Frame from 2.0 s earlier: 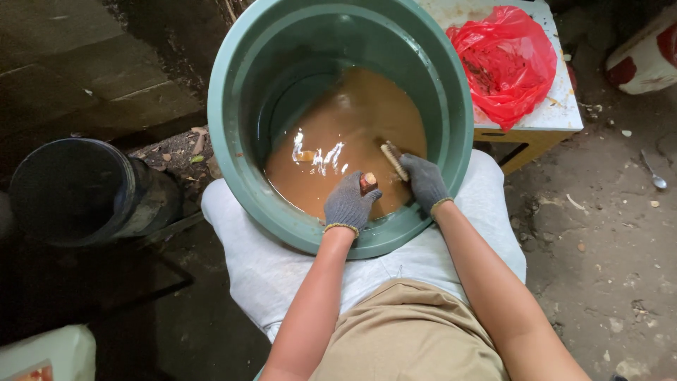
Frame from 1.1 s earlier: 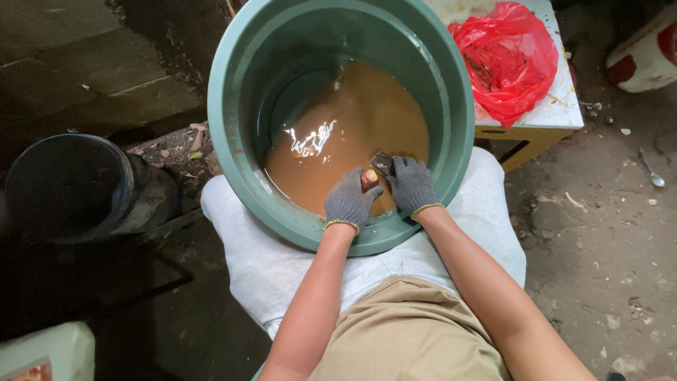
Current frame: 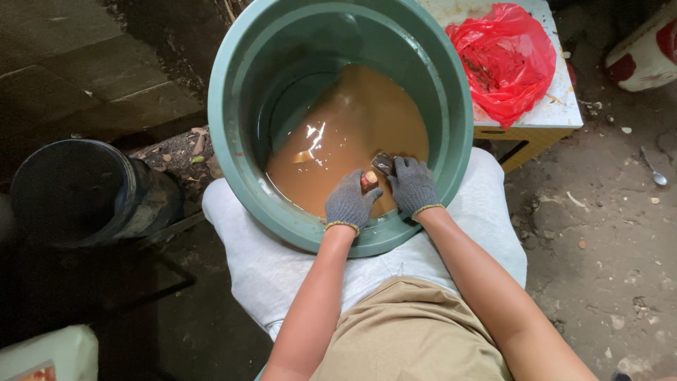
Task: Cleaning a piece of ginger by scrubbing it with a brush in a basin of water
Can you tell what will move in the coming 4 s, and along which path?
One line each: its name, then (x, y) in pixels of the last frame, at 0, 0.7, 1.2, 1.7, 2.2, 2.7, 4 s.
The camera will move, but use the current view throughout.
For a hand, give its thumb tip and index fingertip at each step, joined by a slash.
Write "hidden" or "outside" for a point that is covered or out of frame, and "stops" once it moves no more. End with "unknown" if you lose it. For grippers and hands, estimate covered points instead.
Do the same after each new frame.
small scrubbing brush: (384, 165) (388, 161) (377, 172) (378, 170) (388, 173) (372, 173) (370, 163)
left hand: (382, 192)/(366, 179) (382, 191)/(365, 174) (377, 189)/(367, 188) (377, 196)/(370, 188) (376, 187)/(358, 172) (366, 184)/(363, 182) (369, 183)/(365, 181)
right hand: (390, 177)/(397, 161) (393, 170)/(398, 156) (372, 188)/(376, 163) (376, 184)/(374, 165) (384, 185)/(387, 171) (367, 186)/(371, 167) (367, 171)/(368, 154)

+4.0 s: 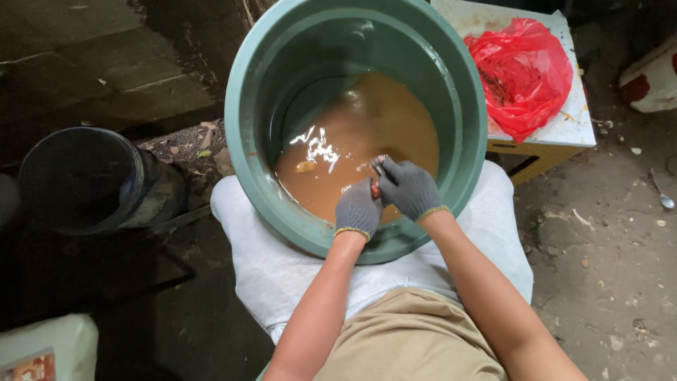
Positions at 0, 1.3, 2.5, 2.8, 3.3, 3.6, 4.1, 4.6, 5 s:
small scrubbing brush: (382, 170) (373, 183) (385, 187) (378, 176) (386, 189) (385, 186) (378, 180) (381, 181) (375, 174)
right hand: (378, 178)/(380, 161) (368, 192)/(374, 177) (388, 195)/(384, 178) (381, 185)/(378, 165) (389, 197)/(384, 178) (389, 194)/(386, 174) (378, 193)/(375, 173) (378, 187)/(378, 174) (371, 180)/(374, 170)

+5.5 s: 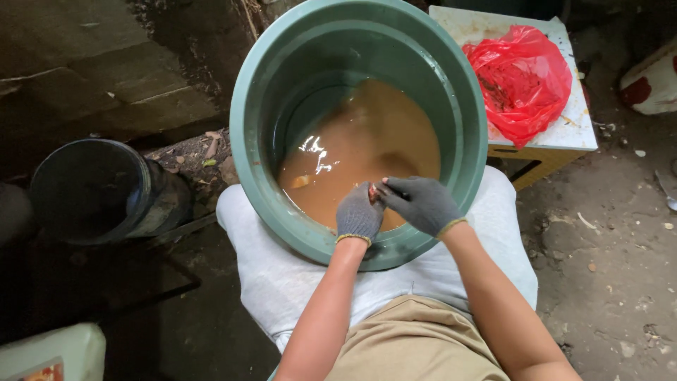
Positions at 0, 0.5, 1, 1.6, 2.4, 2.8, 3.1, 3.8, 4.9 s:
small scrubbing brush: (389, 190) (381, 190) (387, 194) (384, 188) (385, 185) (389, 195) (404, 197) (385, 189) (384, 185)
right hand: (383, 194)/(385, 184) (377, 198)/(379, 182) (381, 197)/(382, 187) (377, 193)/(378, 182) (380, 191)/(381, 179) (386, 201)/(384, 190) (397, 206)/(395, 195) (378, 198)/(380, 187) (375, 193)/(376, 180)

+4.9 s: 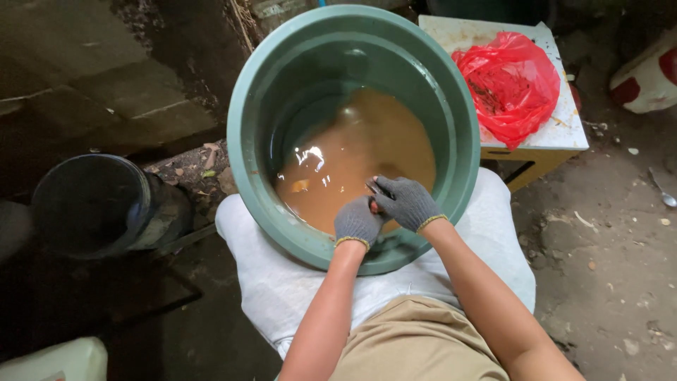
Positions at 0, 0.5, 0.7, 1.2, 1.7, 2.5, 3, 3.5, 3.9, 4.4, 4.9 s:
reddish ginger root: (374, 205) (368, 190) (366, 180) (364, 179) (356, 184) (337, 197) (338, 199) (344, 202) (344, 209) (336, 207) (328, 203)
small scrubbing brush: (378, 188) (412, 185) (410, 190) (378, 180) (383, 182) (364, 202) (361, 200) (351, 189) (371, 214) (359, 197) (350, 200)
left hand: (379, 209)/(376, 212) (382, 197)/(368, 192) (366, 179)/(355, 175) (356, 180)/(359, 173) (330, 180)/(343, 172) (307, 184)/(329, 182) (308, 181)/(335, 181) (326, 166)/(346, 183) (300, 189)/(339, 189) (296, 194)/(324, 191) (294, 196)/(328, 191)
right hand: (369, 197)/(370, 184) (411, 184)/(413, 172) (410, 184)/(411, 172) (375, 193)/(378, 167) (383, 196)/(387, 173) (367, 212)/(362, 192) (361, 213)/(359, 192) (351, 204)/(348, 179) (372, 223)/(366, 201) (353, 209)/(357, 192) (350, 210)/(351, 188)

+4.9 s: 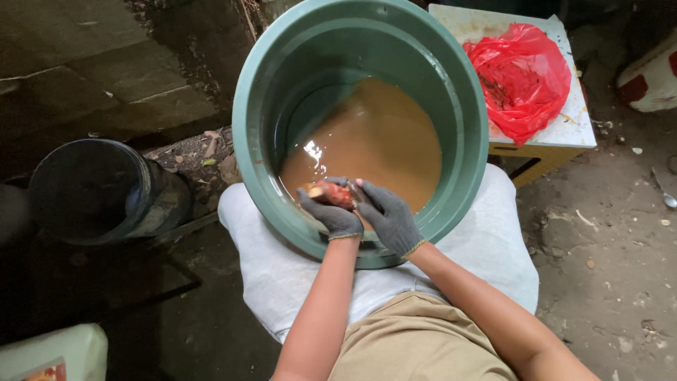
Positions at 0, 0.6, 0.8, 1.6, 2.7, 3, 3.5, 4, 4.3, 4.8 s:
reddish ginger root: (335, 196) (333, 199) (342, 199) (345, 197) (352, 206) (345, 204) (351, 201) (358, 210) (353, 206) (361, 198)
small scrubbing brush: (359, 194) (353, 192) (383, 179) (403, 170) (416, 202) (395, 192) (402, 184) (401, 196) (392, 202) (404, 193)
left hand: (301, 188)/(336, 184) (300, 197)/(328, 184) (299, 199)/(323, 193) (306, 198)/(329, 193) (306, 197)/(337, 192) (299, 200)/(327, 195) (307, 191)/(332, 196) (315, 208)/(343, 202) (315, 204)/(340, 199) (314, 198)/(342, 184)
right hand: (358, 204)/(360, 181) (357, 206)/(355, 182) (381, 196)/(381, 174) (401, 185)/(409, 163) (414, 196)/(413, 182) (392, 204)/(399, 184) (396, 194)/(406, 181) (392, 206)/(404, 184) (385, 216)/(398, 186) (393, 209)/(407, 182)

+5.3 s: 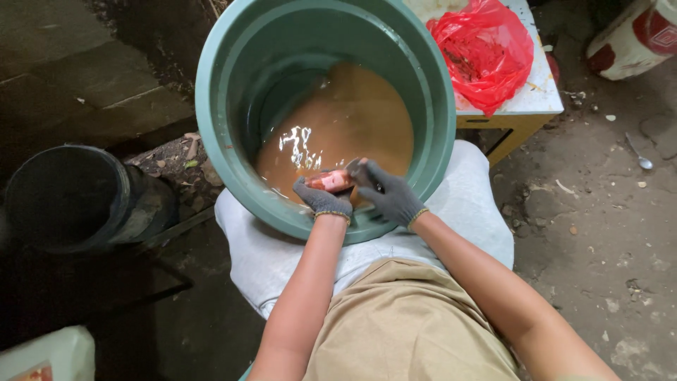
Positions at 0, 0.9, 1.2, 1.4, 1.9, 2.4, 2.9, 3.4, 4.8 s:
small scrubbing brush: (361, 174) (355, 178) (352, 189) (357, 174) (356, 181) (353, 189) (357, 177) (368, 172) (368, 164)
left hand: (296, 179)/(320, 172) (310, 172)/(332, 171) (311, 172)/(333, 173) (314, 169)/(337, 169) (317, 170)/(339, 169) (317, 169)/(339, 172) (316, 169)/(335, 171) (298, 172)/(324, 171) (276, 189)/(307, 175)
right hand: (355, 189)/(365, 160) (350, 194)/(358, 166) (349, 203)/(354, 172) (355, 189)/(362, 161) (354, 194)/(361, 166) (351, 200)/(355, 173) (353, 190)/(362, 166) (360, 182)/(371, 161) (362, 179)/(368, 162)

